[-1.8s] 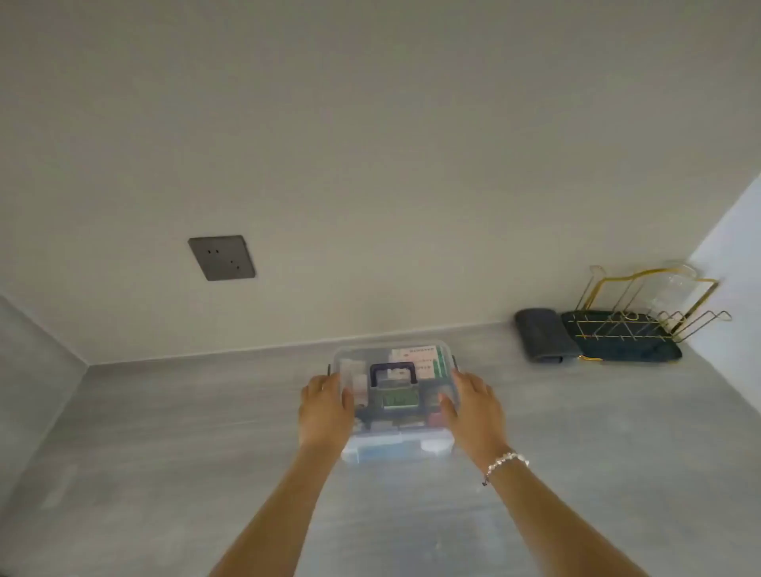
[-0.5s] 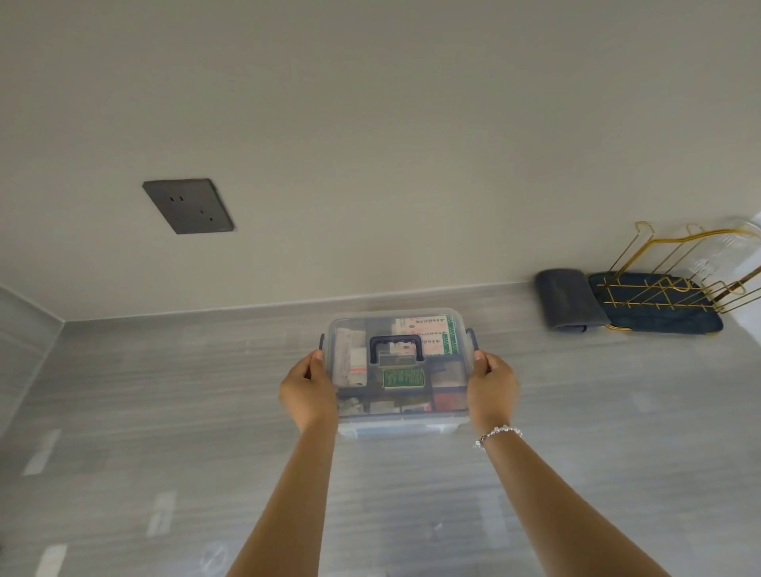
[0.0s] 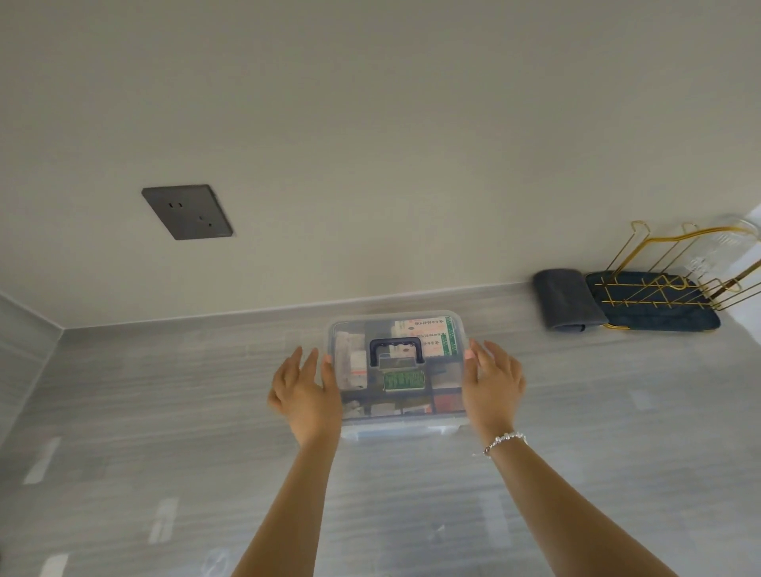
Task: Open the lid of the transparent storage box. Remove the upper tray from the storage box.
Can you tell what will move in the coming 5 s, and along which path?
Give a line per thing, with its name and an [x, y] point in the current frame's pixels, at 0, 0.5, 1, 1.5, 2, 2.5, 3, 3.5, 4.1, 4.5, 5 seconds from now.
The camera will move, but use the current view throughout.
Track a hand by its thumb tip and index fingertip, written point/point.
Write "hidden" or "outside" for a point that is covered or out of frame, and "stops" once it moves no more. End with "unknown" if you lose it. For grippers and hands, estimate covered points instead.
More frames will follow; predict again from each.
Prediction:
transparent lid with blue handle: [398, 364] [404, 353] [540, 375] [660, 398] [604, 407] [602, 411] [600, 399] stops
left hand: [322, 357]/[310, 349] [323, 337]/[322, 324] [448, 329]/[456, 310] [576, 364]/[570, 390] [566, 433]/[545, 415] [569, 427]/[528, 416] [512, 401]/[512, 390] [381, 391]/[378, 378] [334, 364]/[328, 358] [340, 359]/[318, 351] [332, 359]/[324, 348]
right hand: [472, 354]/[476, 340] [473, 339]/[491, 321] [660, 358]/[639, 355] outside/[758, 408] [689, 442]/[686, 445] [669, 435]/[677, 426] [583, 397]/[581, 377] [453, 390]/[457, 367] [457, 365]/[465, 363] [461, 363]/[463, 366] [463, 360]/[465, 350]

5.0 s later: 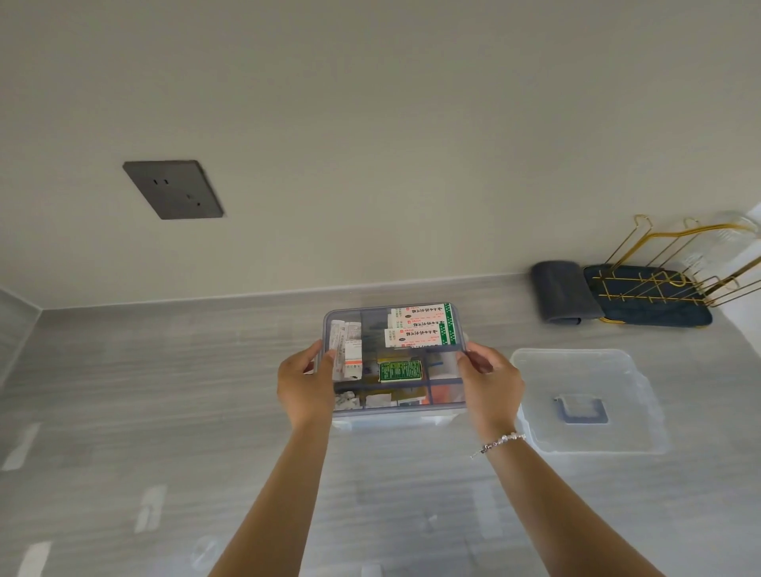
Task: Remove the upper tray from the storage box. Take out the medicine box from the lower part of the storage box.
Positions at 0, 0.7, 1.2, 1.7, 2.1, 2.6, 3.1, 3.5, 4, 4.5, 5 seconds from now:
purple compartment tray: [394, 359] [431, 377] [579, 469] [640, 545] [618, 501] [617, 475] stops
left hand: [326, 350]/[318, 337] [355, 360]/[343, 342] [502, 445]/[480, 415] [576, 531]/[559, 517] [562, 492]/[544, 483] [560, 470]/[543, 464] [525, 473]/[541, 463] [414, 454]/[430, 445] [354, 384]/[365, 383] [376, 358]/[377, 346] [383, 349]/[386, 360]
right hand: [461, 353]/[462, 343] [510, 373]/[510, 358] [671, 472]/[664, 457] [717, 541]/[704, 526] [686, 495]/[676, 484] [682, 464]/[672, 454] [642, 456]/[630, 443] [493, 439]/[490, 429] [434, 401]/[434, 392] [407, 367]/[411, 372] [400, 369]/[407, 374]

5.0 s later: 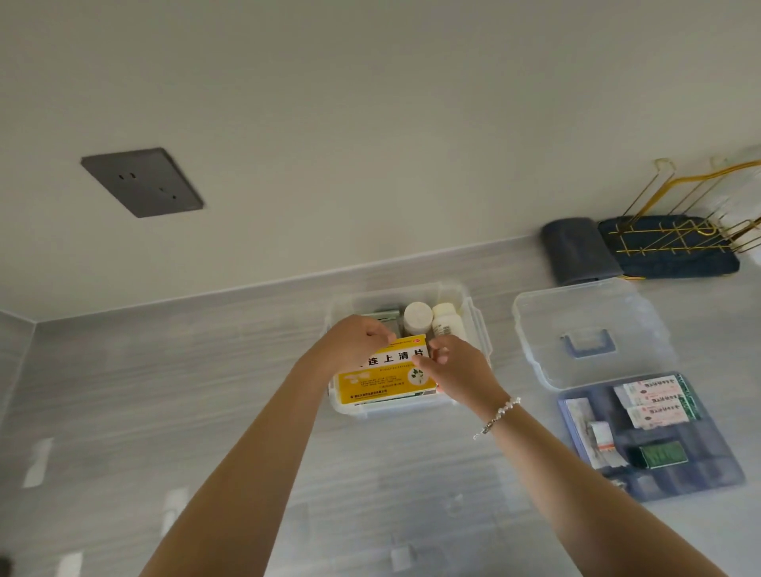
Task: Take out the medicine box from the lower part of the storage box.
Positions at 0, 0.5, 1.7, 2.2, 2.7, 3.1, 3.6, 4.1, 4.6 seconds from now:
yellow medicine box: [385, 370] [391, 364] [682, 562] [686, 555] [696, 549] stops
left hand: [392, 334]/[397, 345] [392, 332]/[399, 330] [629, 547]/[606, 528] [621, 531]/[603, 518] [586, 465]/[601, 461] [471, 411]/[489, 412] [369, 371]/[379, 365] [336, 364]/[327, 346] [336, 362]/[323, 345]
right hand: [412, 354]/[420, 357] [416, 352]/[424, 335] [707, 536]/[700, 536] [696, 523]/[703, 541] [667, 469]/[658, 462] [535, 408]/[537, 407] [424, 373]/[420, 361] [385, 363]/[396, 372] [382, 357]/[392, 359]

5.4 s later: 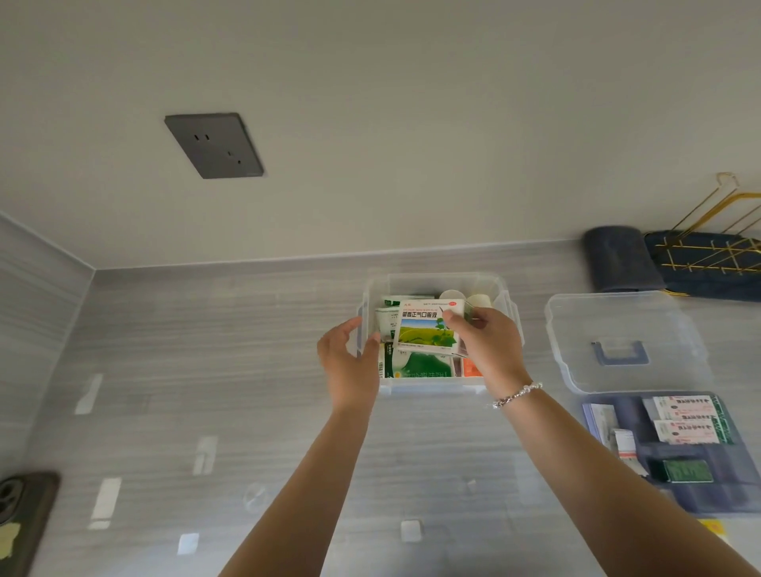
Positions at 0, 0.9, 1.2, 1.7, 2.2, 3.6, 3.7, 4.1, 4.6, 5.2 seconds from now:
transparent storage box: [439, 333] [439, 333] [439, 333] [439, 333] [439, 333] [439, 333] [439, 333] [431, 334] [472, 399] [499, 447]
white medicine box with landscape picture: [429, 326] [633, 448] [714, 554] [705, 575] [710, 559] stops
green and white medicine box: [421, 363] [421, 363] [421, 363] [421, 363] [421, 363] [419, 360] [418, 362] [416, 367] [450, 426] [615, 528]
left hand: [372, 331]/[360, 314] [588, 439]/[563, 404] [677, 557]/[634, 517] [650, 547]/[630, 533] [640, 480]/[628, 466] [428, 350]/[431, 342] [426, 352]/[432, 344] [433, 363]/[428, 341] [472, 411]/[466, 377] [645, 504]/[637, 465]
right hand: [447, 311]/[447, 325] [659, 424]/[636, 436] [729, 518]/[709, 506] [724, 542]/[700, 530] [709, 479]/[696, 465] [478, 351]/[493, 313] [480, 352]/[498, 313] [488, 353]/[500, 311] [539, 418]/[545, 361] [666, 510]/[645, 480]

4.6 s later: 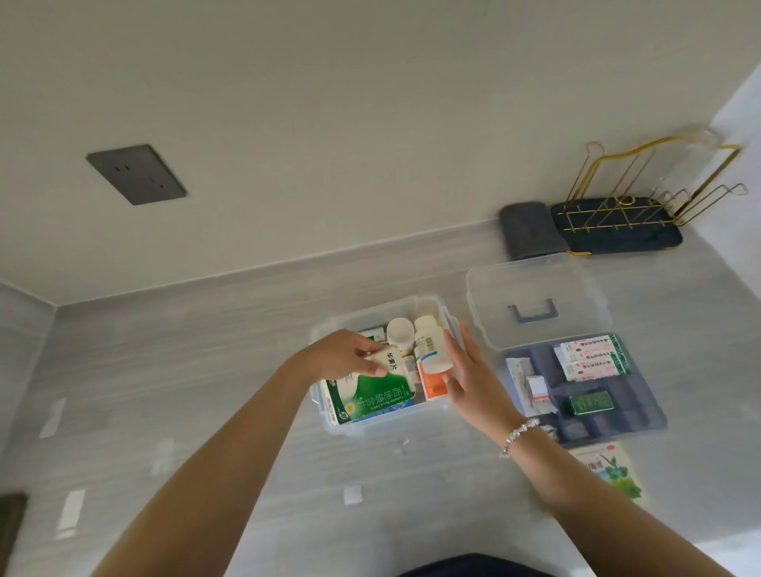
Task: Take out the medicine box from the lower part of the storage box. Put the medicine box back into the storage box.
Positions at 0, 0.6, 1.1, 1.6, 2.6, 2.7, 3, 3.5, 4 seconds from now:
transparent storage box: [386, 363] [407, 400] stops
green and white medicine box: [369, 389] [476, 431] [603, 481] [594, 477] [607, 473] stops
blue and green medicine box: [383, 413] [383, 413] [383, 413] [383, 413] [383, 413] [401, 425] [396, 429] [392, 410] [364, 431]
left hand: [386, 372]/[387, 347] [512, 418]/[512, 391] [580, 473]/[566, 451] [560, 462]/[544, 442] [420, 416]/[416, 405] [415, 419]/[412, 406] [416, 422]/[408, 423] [408, 393]/[403, 374] [335, 452]/[324, 428]
right hand: [450, 372]/[448, 321] [526, 419]/[510, 398] [657, 481]/[640, 457] [638, 467]/[631, 456] [480, 416]/[477, 397] [477, 415]/[475, 394] [450, 436]/[462, 394] [453, 430]/[466, 395] [395, 458]/[389, 432]

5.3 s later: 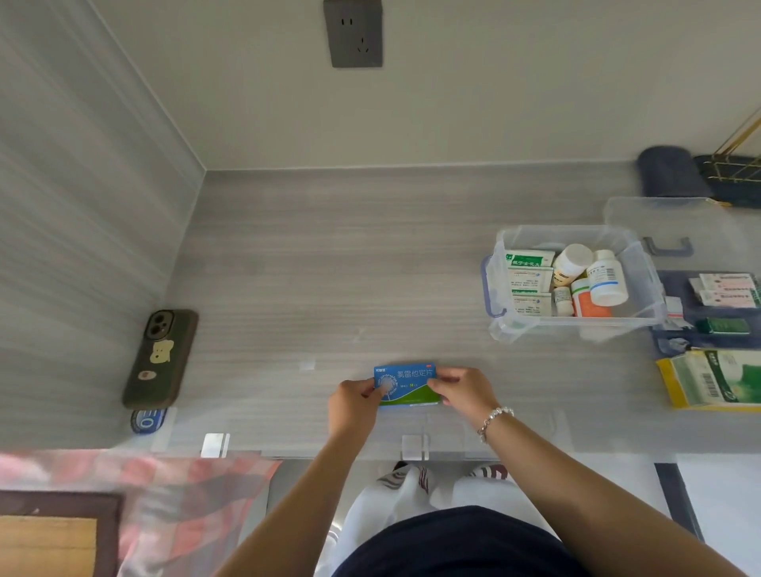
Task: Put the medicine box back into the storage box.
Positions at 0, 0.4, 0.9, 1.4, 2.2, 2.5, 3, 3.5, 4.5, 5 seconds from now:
green and white medicine box: [728, 377] [728, 377] [728, 377] [728, 377] [711, 383] [717, 360] [630, 292] [550, 304] [537, 306] [630, 292]
blue and green medicine box: [407, 384] [405, 384] [389, 388] [389, 388] [389, 388] [389, 388] [389, 388] [389, 388] [389, 388] hidden
left hand: [383, 385]/[387, 392] [382, 375]/[365, 362] [458, 340]/[468, 333] [648, 340]/[664, 341] [722, 361]/[713, 356] [734, 338]/[732, 327] [626, 269]/[616, 251] [509, 271]/[491, 253] [517, 260]/[508, 238] [545, 299]/[552, 291]
right hand: [425, 383]/[426, 376] [431, 381]/[437, 370] [525, 360]/[521, 350] [719, 354]/[716, 342] [755, 354]/outside outside [696, 267]/[698, 248] [581, 277]/[586, 259] [552, 282]/[560, 270] [680, 271]/[685, 273]

